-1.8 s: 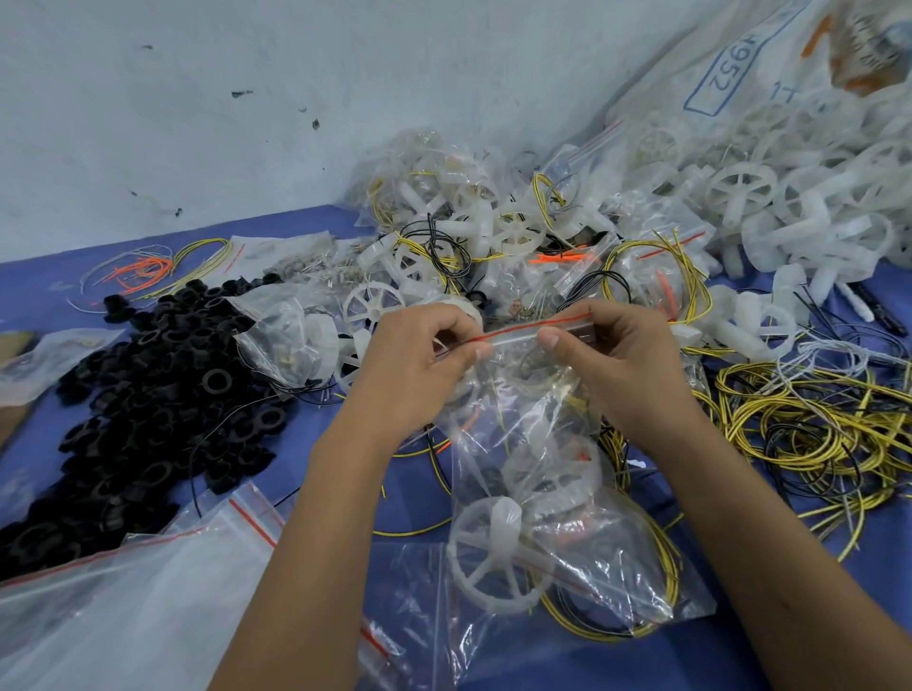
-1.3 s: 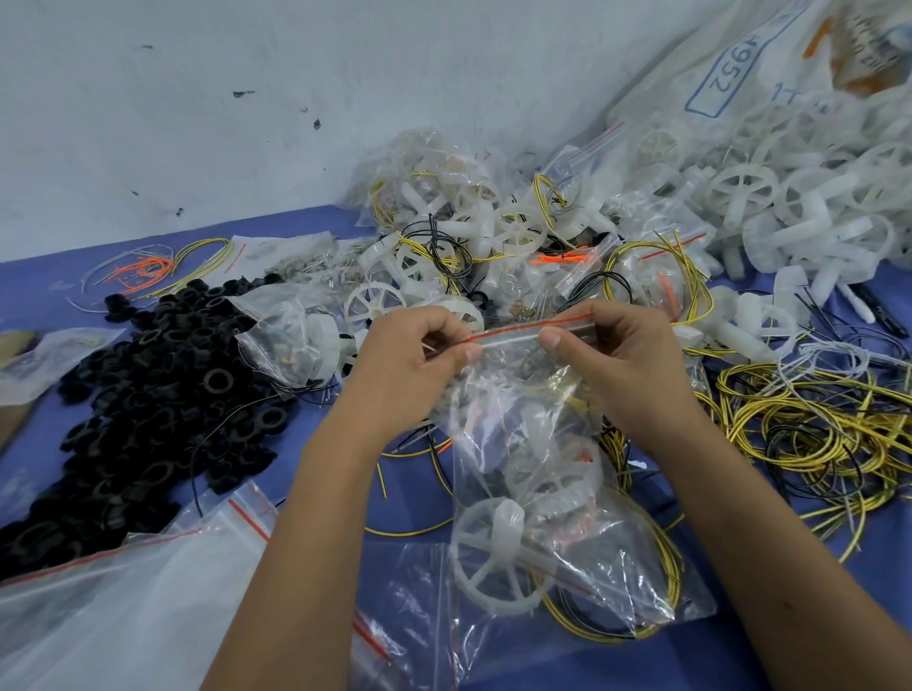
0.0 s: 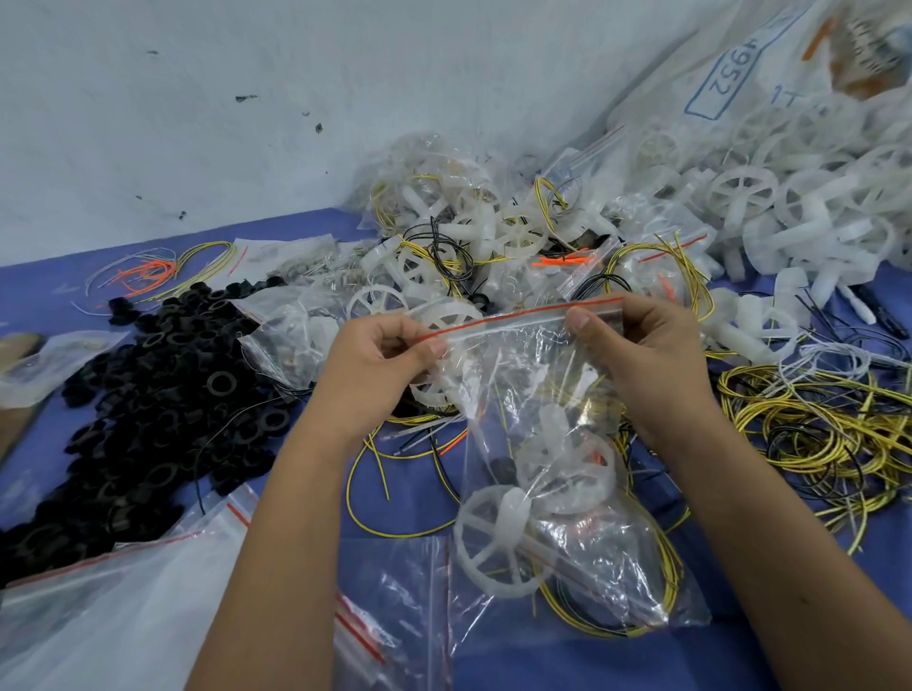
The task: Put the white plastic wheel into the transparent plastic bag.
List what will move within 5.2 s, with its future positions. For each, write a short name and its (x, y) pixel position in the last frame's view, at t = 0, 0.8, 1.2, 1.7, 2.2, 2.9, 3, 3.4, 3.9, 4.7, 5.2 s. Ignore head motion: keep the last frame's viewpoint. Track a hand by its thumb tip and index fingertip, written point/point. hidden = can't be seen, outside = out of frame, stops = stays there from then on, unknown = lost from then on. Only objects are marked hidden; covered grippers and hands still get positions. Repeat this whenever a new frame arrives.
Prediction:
filled clear zip bag of parts: (553, 473) (548, 458) (561, 447) (501, 331) (462, 58) (456, 170) stops
clear zip bag with red stripe: (178, 610) (178, 610) (178, 610) (178, 610) (178, 610) (178, 610) (178, 610) (149, 588) (427, 448) (403, 461) (408, 421)
left hand: (438, 345)/(443, 352) (432, 330)/(432, 336) (521, 405)/(529, 414) (443, 293)/(453, 319) (374, 191)/(387, 187) (386, 214)/(393, 213) (385, 215)/(393, 217) (371, 214)/(385, 224) (391, 277)/(404, 298) (456, 317)/(448, 347) (468, 312)/(456, 346)
right hand: (571, 314)/(570, 315) (585, 300)/(578, 310) (610, 281)/(597, 295) (512, 364)/(517, 331) (447, 74)/(450, 98) (401, 387)/(405, 385) (361, 504)/(371, 490) (377, 521)/(415, 508) (518, 340)/(529, 363) (474, 390)/(498, 424) (483, 358)/(513, 395)

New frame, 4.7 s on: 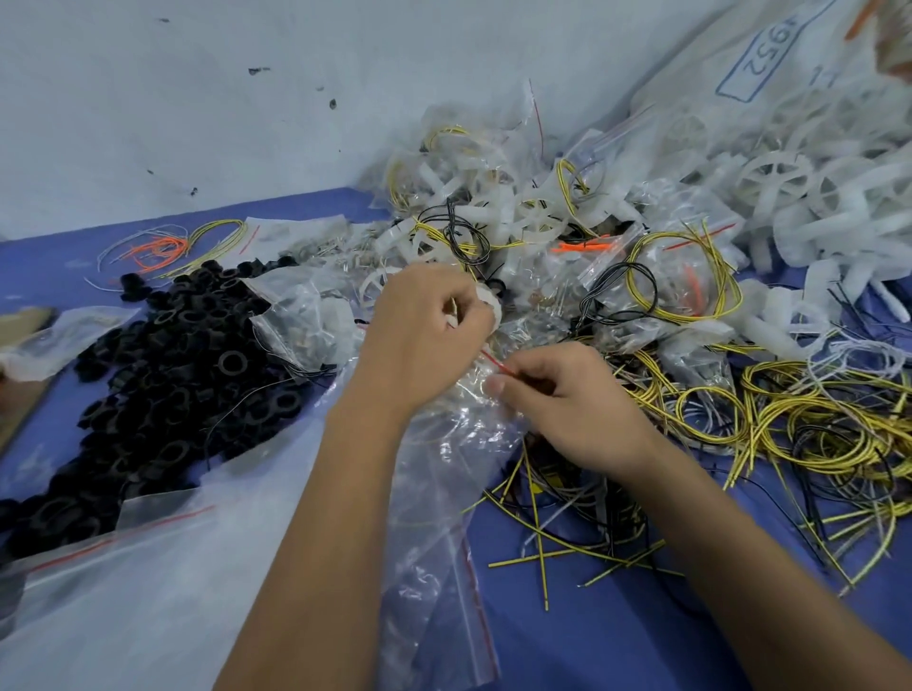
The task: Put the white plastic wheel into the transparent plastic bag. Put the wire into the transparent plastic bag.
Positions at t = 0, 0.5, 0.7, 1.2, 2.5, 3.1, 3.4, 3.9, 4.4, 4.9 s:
clear zip bag with red stripe: (420, 449) (423, 408) (419, 429) (415, 443) (388, 494) (399, 455) (403, 451) (401, 431) (358, 366) (369, 369)
white plastic wheel: (484, 306) (484, 306) (484, 306) (484, 306) (479, 316) (534, 319) (541, 303) (487, 358) hidden hidden
left hand: (473, 302)/(464, 333) (485, 298)/(471, 332) (478, 345)/(485, 367) (486, 376)/(473, 394) (419, 414)/(415, 405) (439, 352)/(432, 354) (440, 344)/(434, 349) (444, 318)/(439, 331) (503, 317)/(498, 327) (536, 308)/(522, 318)
right hand: (489, 378)/(513, 414) (500, 345)/(529, 384) (509, 339)/(520, 374) (500, 380)/(508, 392) (492, 384)/(446, 334) (566, 297)/(569, 286) (591, 283)/(591, 303) (514, 349)/(521, 338) (501, 353)/(505, 371) (494, 379)/(486, 397)

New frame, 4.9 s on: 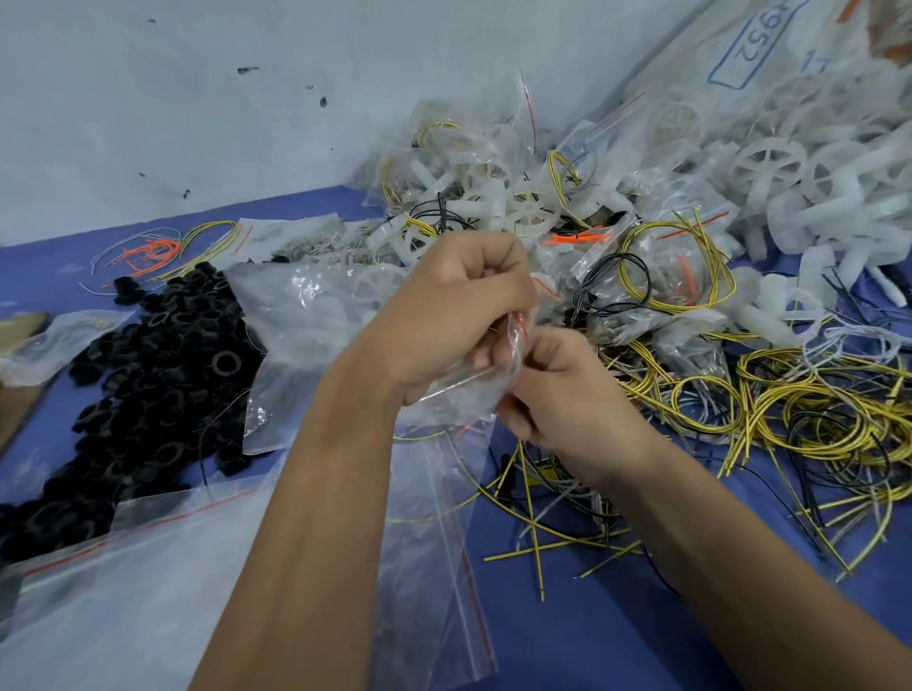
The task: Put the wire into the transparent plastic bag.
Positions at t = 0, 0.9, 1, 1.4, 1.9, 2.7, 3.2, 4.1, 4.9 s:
clear zip bag with red stripe: (356, 363) (405, 417) (407, 411) (406, 404) (390, 388) (425, 391) (438, 405) (432, 420) (426, 412)
white plastic wheel part with stem: hidden (532, 370) (534, 363) (524, 291) (499, 334) (452, 384) (470, 384) hidden (445, 406)
coiled black wire: (614, 284) (614, 284) (614, 284) (614, 284) (614, 284) (614, 284) (614, 284) (612, 285) (558, 276)
left hand: (526, 299)/(511, 309) (471, 334)/(464, 343) (464, 338)/(458, 350) (470, 300)/(459, 324) (450, 286)/(445, 310) (502, 279)/(495, 295) (468, 253)/(466, 272) (484, 285)/(474, 309) (470, 278)/(469, 282)
right hand: (487, 372)/(478, 389) (485, 396)/(512, 372) (482, 378)/(514, 348) (572, 269)/(519, 268) (499, 336)/(500, 325) (478, 333)/(444, 388) (525, 307)/(519, 367) (610, 330)/(607, 305) (604, 265)/(575, 273)

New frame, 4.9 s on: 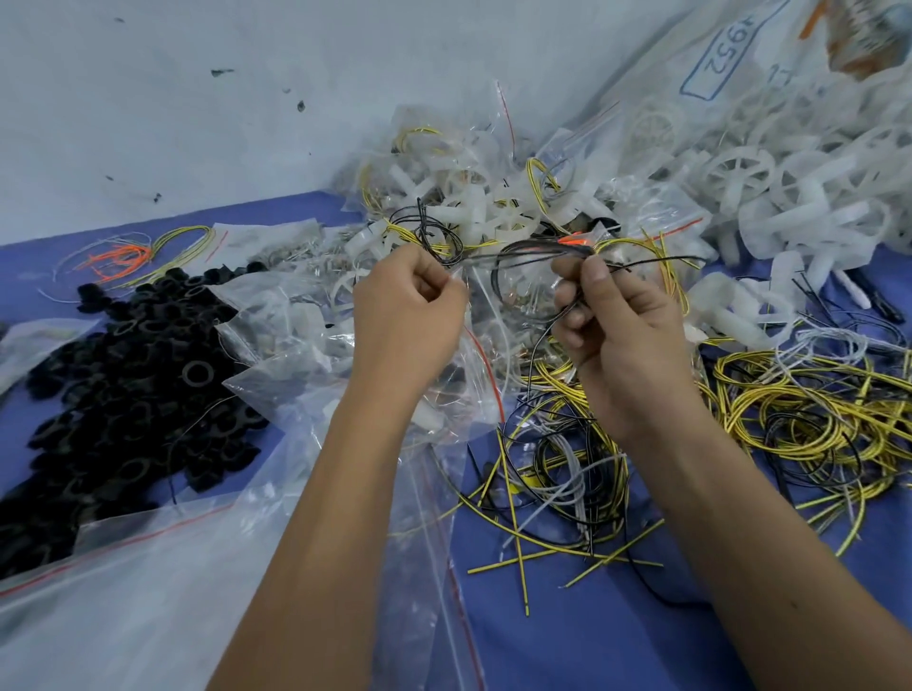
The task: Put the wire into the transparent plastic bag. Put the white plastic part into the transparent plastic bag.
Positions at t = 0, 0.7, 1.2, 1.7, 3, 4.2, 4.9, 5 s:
clear zip bag with red stripe: (406, 420) (412, 414) (411, 416) (430, 413) (441, 408) (419, 409) (422, 419) (420, 418)
white plastic wheel: hidden hidden (368, 459) (375, 443) (412, 453) hidden hidden hidden
white plastic wheel part with stem: (425, 413) (430, 416) (394, 423) (409, 391) hidden hidden hidden hidden
coiled black wire: (539, 279) (514, 319) hidden hidden (484, 381) hidden hidden hidden
left hand: (450, 282)/(449, 287) (491, 285)/(483, 292) (617, 328)/(607, 336) (587, 281)/(579, 300) (467, 274)/(484, 310) (483, 248)/(457, 297) (493, 316)/(484, 324) (487, 314)/(477, 323)
right hand: (583, 269)/(555, 276) (504, 329)/(507, 368) (527, 423)/(511, 421) (512, 409)/(492, 406) (510, 347)/(518, 375) (641, 250)/(640, 259) (597, 301)/(597, 309) (606, 286)/(604, 308)

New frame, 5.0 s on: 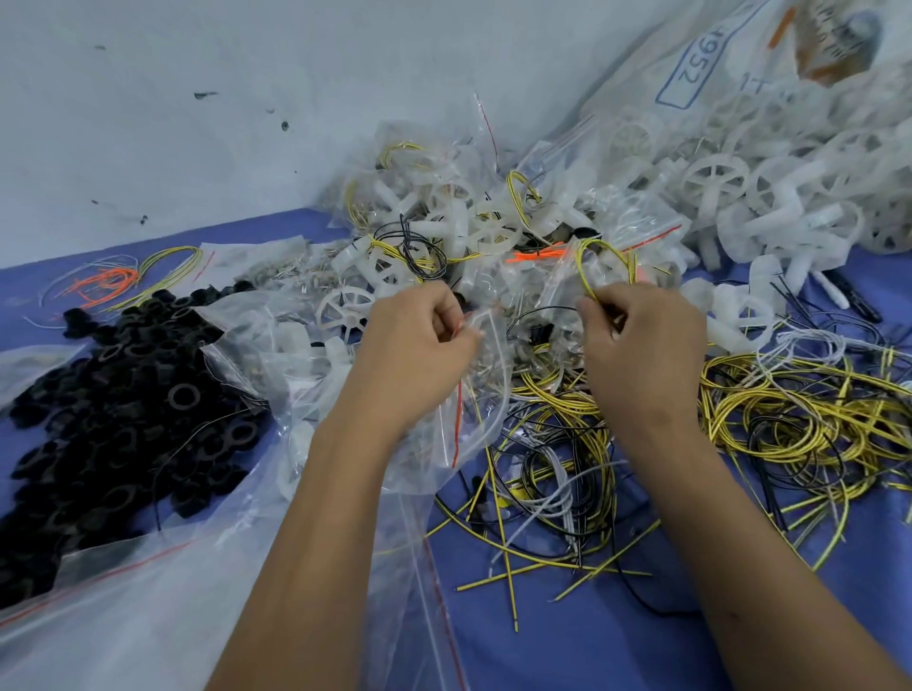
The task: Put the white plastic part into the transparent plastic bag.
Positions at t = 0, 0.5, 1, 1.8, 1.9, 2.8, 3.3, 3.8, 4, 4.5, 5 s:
clear zip bag with red stripe: (406, 435) (387, 441) (380, 425) (369, 439) (368, 439) (401, 414) (398, 408) (398, 409) (412, 408) (388, 410) (377, 417)
white plastic wheel: hidden hidden hidden (319, 484) (322, 484) (373, 484) (356, 477) (362, 479) (355, 478) (338, 476) (333, 479)
white plastic wheel part with stem: hidden hidden hidden (349, 401) (356, 401) (362, 406) (365, 409) (368, 417) (365, 412) (358, 401) (351, 399)
coiled black wire: hidden (387, 420) (383, 414) hidden hidden (436, 387) (434, 383) (430, 393) hidden hidden hidden
coiled yellow wire: (606, 271) (550, 275) (532, 323) (483, 428) (483, 431) (443, 387) (440, 385) (438, 393) (445, 400) (461, 413) (473, 423)
left hand: (470, 328)/(460, 338) (444, 335)/(439, 343) (414, 301)/(418, 305) (512, 323)/(508, 324) (521, 325)/(516, 326) (423, 270)/(416, 309) (370, 287)/(377, 321) (382, 248)/(392, 293) (446, 247)/(449, 294) (517, 296)/(491, 353) (510, 325)/(473, 369)
right hand: (586, 296)/(585, 318) (602, 260)/(579, 272) (580, 291)/(576, 331) (524, 378)/(524, 394) (528, 376)/(530, 390) (455, 393)/(477, 372) (487, 337)/(490, 366) (483, 375)/(470, 372) (503, 339)/(473, 357) (504, 339)/(491, 333) (557, 276)/(546, 269)

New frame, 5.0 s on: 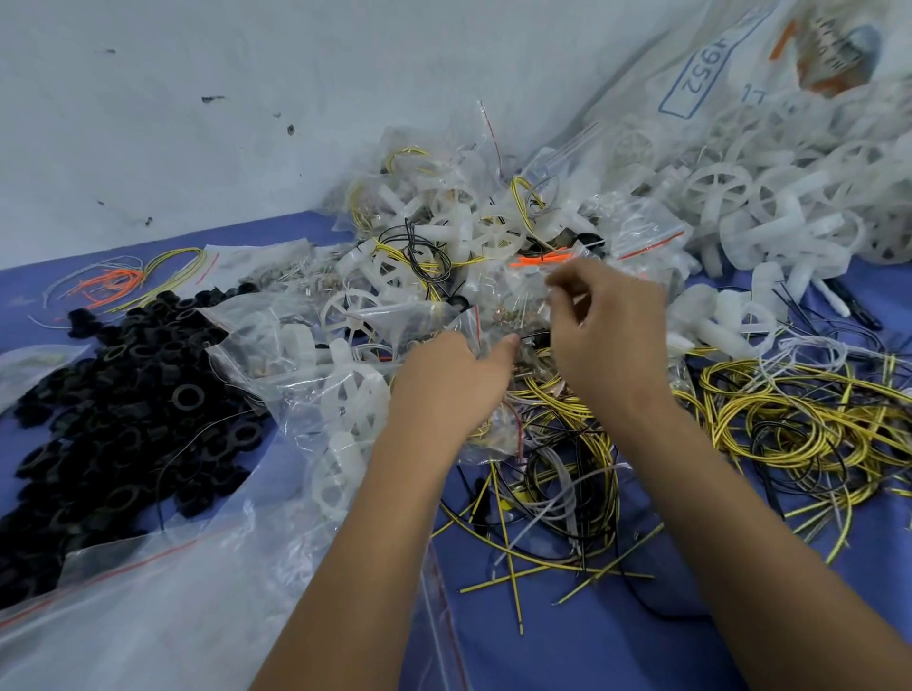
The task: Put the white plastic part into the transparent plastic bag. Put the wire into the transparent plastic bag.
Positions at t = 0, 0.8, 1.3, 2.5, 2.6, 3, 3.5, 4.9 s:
clear zip bag with red stripe: (382, 420) (380, 418) (376, 417) (384, 420) (384, 419) (403, 422) (416, 420) (393, 437)
white plastic wheel: (338, 482) (339, 478) (338, 478) (345, 481) (344, 481) hidden hidden (361, 510)
coiled yellow wire: (477, 427) (479, 429) (480, 427) (490, 419) (491, 419) (453, 421) (455, 430) (437, 429)
coiled orange wire: (542, 259) (542, 259) (562, 246) (539, 332) (538, 332) (489, 393) (465, 408) (446, 435)
left hand: (515, 330)/(477, 374) (511, 338)/(470, 380) (511, 350)/(474, 379) (510, 344)/(461, 341) (491, 344)/(472, 345) (482, 316)/(482, 328) (516, 302)/(509, 318) (427, 336)/(431, 314)
right hand: (561, 283)/(551, 275) (569, 241)/(561, 224) (564, 245)/(565, 240) (550, 314)/(552, 313) (549, 314)/(553, 312) (493, 367)/(497, 377) (477, 380)/(484, 392) (485, 356)/(493, 389)

